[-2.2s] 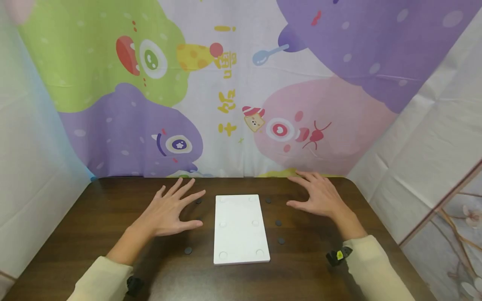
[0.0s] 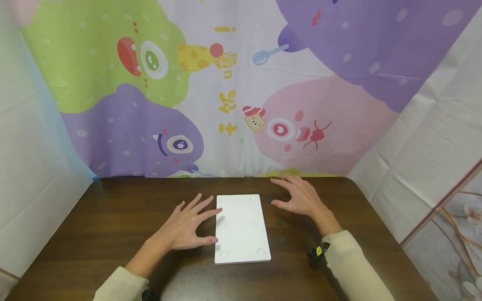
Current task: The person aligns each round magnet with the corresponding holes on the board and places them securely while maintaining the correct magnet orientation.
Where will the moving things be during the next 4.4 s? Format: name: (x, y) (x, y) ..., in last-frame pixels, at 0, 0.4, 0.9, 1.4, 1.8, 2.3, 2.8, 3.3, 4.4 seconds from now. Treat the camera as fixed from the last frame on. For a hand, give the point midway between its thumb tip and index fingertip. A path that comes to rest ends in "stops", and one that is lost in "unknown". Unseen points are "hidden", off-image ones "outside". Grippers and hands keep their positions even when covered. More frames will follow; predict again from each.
right hand: (268, 189) (266, 189) (264, 191) (262, 192) (261, 192) (261, 193) (260, 195) (260, 195) (260, 199)

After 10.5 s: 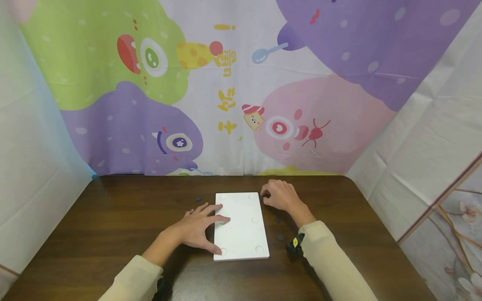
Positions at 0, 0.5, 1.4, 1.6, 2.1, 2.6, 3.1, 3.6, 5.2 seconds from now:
round black magnet: (264, 196) (262, 196) (255, 195) (254, 195) stops
right hand: (259, 195) (258, 195) (252, 195) (250, 195) stops

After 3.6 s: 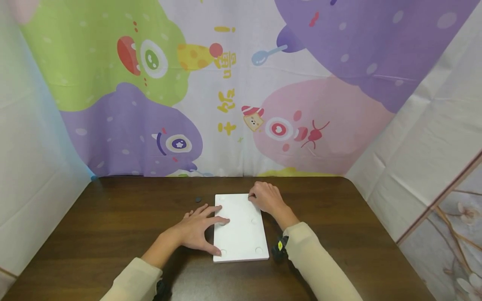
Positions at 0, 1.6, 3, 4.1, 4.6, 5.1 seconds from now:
right hand: (247, 195) (247, 194) (252, 198) (257, 204) (262, 205) (265, 206)

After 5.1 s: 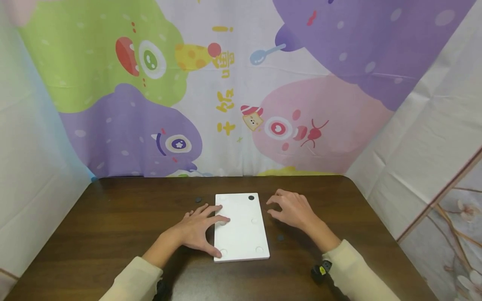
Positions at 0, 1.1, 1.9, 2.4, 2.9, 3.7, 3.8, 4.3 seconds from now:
right hand: (265, 206) (270, 214) (271, 218) (273, 218) (273, 219) (271, 218) (271, 217) (270, 213)

